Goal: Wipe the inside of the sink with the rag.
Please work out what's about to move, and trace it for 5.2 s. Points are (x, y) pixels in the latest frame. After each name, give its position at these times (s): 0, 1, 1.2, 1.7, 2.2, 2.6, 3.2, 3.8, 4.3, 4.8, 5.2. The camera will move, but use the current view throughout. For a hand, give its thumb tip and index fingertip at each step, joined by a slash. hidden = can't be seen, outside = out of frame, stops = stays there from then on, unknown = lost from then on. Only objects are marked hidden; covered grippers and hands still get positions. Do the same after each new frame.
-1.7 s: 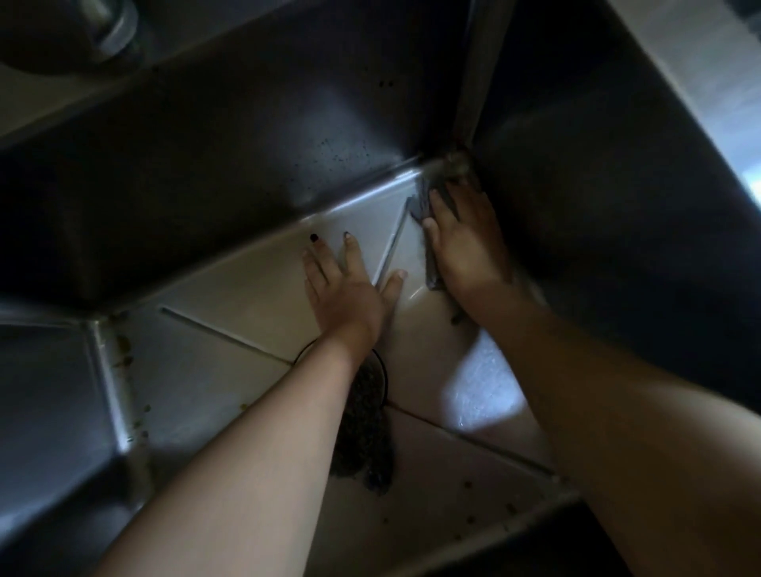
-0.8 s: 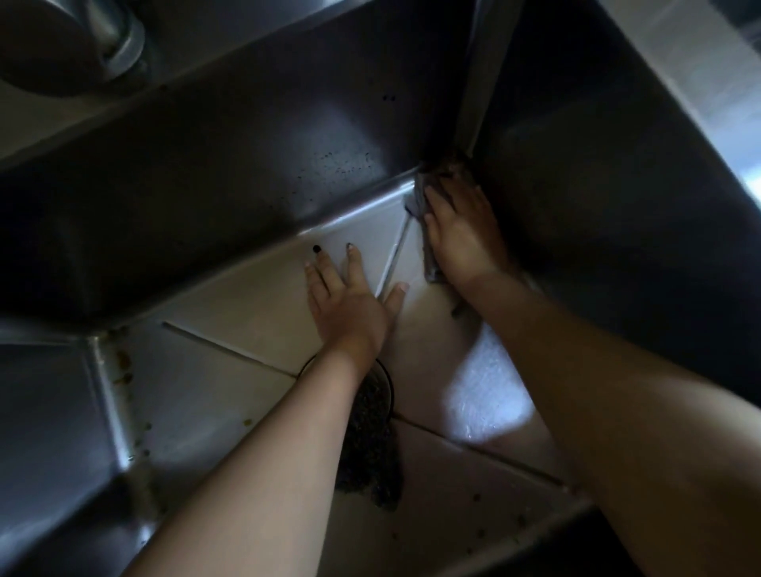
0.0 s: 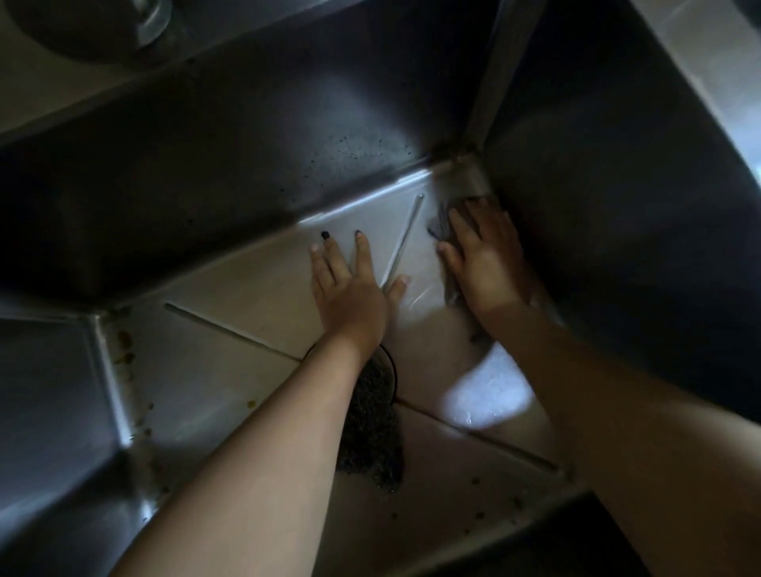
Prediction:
gray folded rag: (466, 247) (467, 316) (471, 321) (399, 407) (249, 515) (164, 554) (111, 468) (170, 418) (148, 365) (168, 430) (169, 413)
left hand: (402, 273)/(355, 229) (397, 277)/(353, 230) (375, 284)/(353, 248) (259, 366)/(237, 337) outside outside outside outside outside outside outside
right hand: (445, 242)/(454, 205) (453, 325)/(457, 279) (459, 319)/(457, 278) (371, 348)/(360, 321) (217, 466)/(209, 427) (131, 502)/(130, 458) (89, 425)/(90, 391) (165, 419)/(159, 382) (127, 348)/(132, 312) (157, 418)/(157, 387) (155, 400)/(155, 366)

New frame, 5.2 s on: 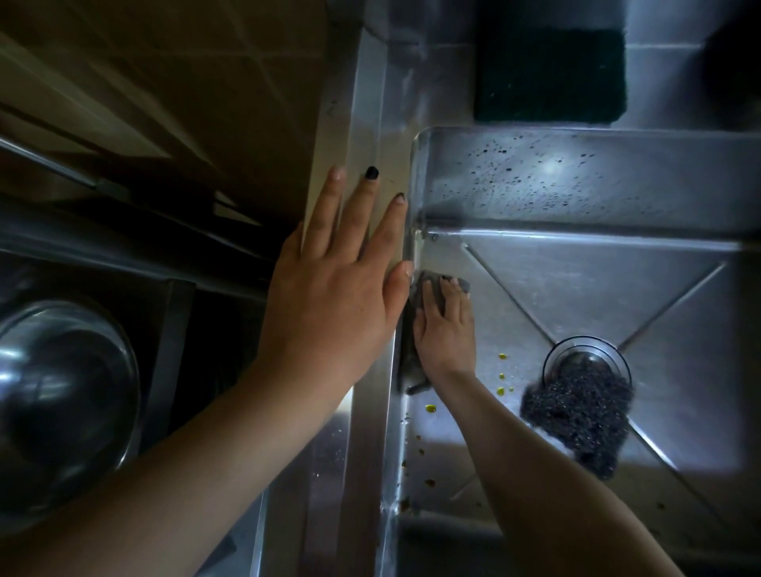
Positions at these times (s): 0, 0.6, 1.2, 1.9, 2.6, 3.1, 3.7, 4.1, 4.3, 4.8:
gray folded rag: (428, 330) (429, 319) (429, 300) (438, 354) (439, 373) (444, 369) (493, 377) (495, 366) (493, 346) (489, 383)
left hand: (402, 256)/(392, 192) (404, 259)/(393, 191) (400, 258)/(389, 192) (405, 260)/(391, 193) (391, 265)/(385, 221) (421, 430)/(385, 329) (425, 417)/(392, 319) (415, 405)/(386, 318) stops
right hand: (423, 315)/(431, 289) (427, 300)/(440, 276) (421, 280)/(438, 254) (428, 378)/(438, 340) (443, 376)/(437, 336) (424, 361)/(441, 338) (482, 371)/(500, 358) (483, 355)/(502, 348) (485, 335)/(503, 329) (475, 368)/(491, 361)

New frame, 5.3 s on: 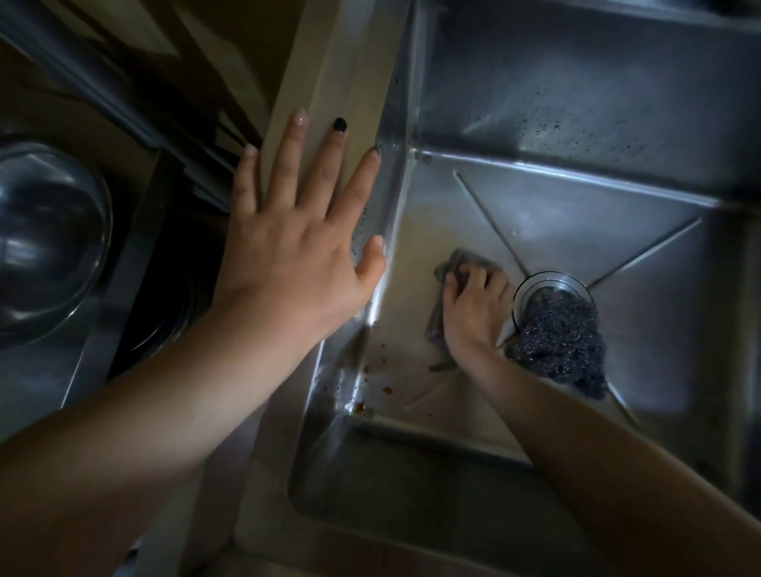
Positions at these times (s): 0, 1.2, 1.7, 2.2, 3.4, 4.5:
gray folded rag: (457, 294) (446, 307) (431, 350) (389, 390) (380, 350) (383, 346)
left hand: (380, 232)/(364, 138) (385, 230)/(368, 134) (375, 248)/(365, 174) (339, 343)/(322, 249) (333, 331)/(318, 254) (326, 324)/(316, 254)
right hand: (451, 280)/(467, 277) (440, 296)/(459, 279) (442, 319)/(458, 302) (380, 359)/(391, 339) (364, 359)/(383, 321) (360, 362)/(389, 313)

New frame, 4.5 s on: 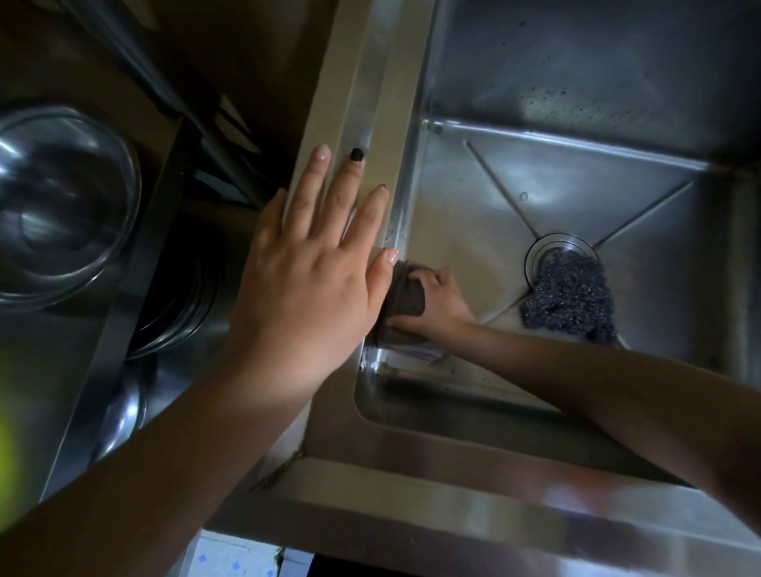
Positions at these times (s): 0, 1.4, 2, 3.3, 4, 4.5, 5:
gray folded rag: (404, 307) (401, 336) (432, 317) (471, 343) (425, 311) (450, 319) (456, 330)
left hand: (384, 245)/(370, 183) (385, 245)/(372, 180) (384, 245)/(371, 181) (386, 244)/(372, 184) (387, 243)/(370, 181) (385, 243)/(371, 184) (373, 254)/(376, 201)
right hand: (384, 321)/(408, 276) (387, 355)/(406, 299) (415, 331)/(421, 285) (454, 358)/(469, 309) (409, 326)/(425, 277) (450, 335)/(444, 296) (449, 322)/(445, 296)

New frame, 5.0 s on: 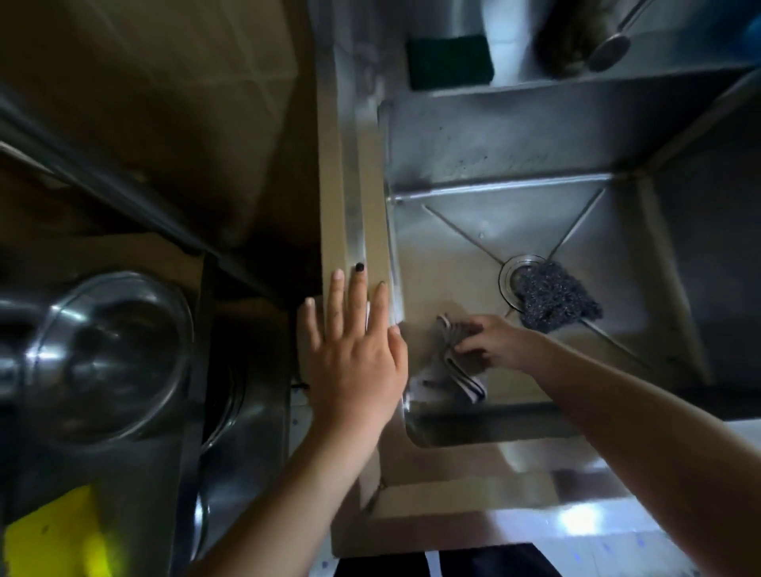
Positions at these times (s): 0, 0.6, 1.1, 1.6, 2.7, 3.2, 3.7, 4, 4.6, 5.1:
gray folded rag: (461, 357) (446, 276) (412, 217) (385, 162) (383, 195) (383, 208) (382, 160) (381, 180) (384, 218) (387, 153)
left hand: (389, 328)/(379, 289) (369, 250)/(365, 221) (364, 156)/(361, 128) (363, 154)/(357, 118) (370, 141)/(366, 105) stops
right hand: (454, 352)/(444, 333) (457, 271)/(457, 244) (418, 203)/(413, 183) (389, 133)/(386, 117) (381, 180)/(381, 165) (383, 185)/(382, 171) (383, 151)/(381, 123) (381, 173)/(381, 150) (383, 204)/(381, 187) (384, 154)/(387, 123)

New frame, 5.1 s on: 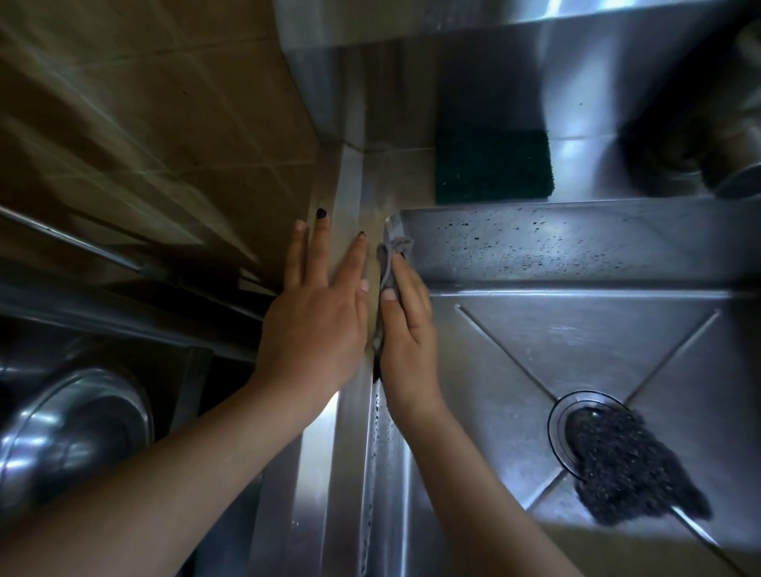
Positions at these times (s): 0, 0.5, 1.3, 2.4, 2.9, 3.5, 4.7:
gray folded rag: (388, 292) (402, 322) (418, 356) (391, 402) (390, 417) (381, 384) (392, 355)
left hand: (361, 278)/(362, 228) (360, 281)/(362, 231) (351, 270)/(356, 234) (363, 363)/(361, 300) stops
right hand: (385, 292)/(391, 252) (401, 310)/(403, 287) (421, 324)/(431, 293) (398, 389)/(401, 358) (392, 399)/(397, 367) (380, 383)/(387, 342) (395, 345)/(399, 315)

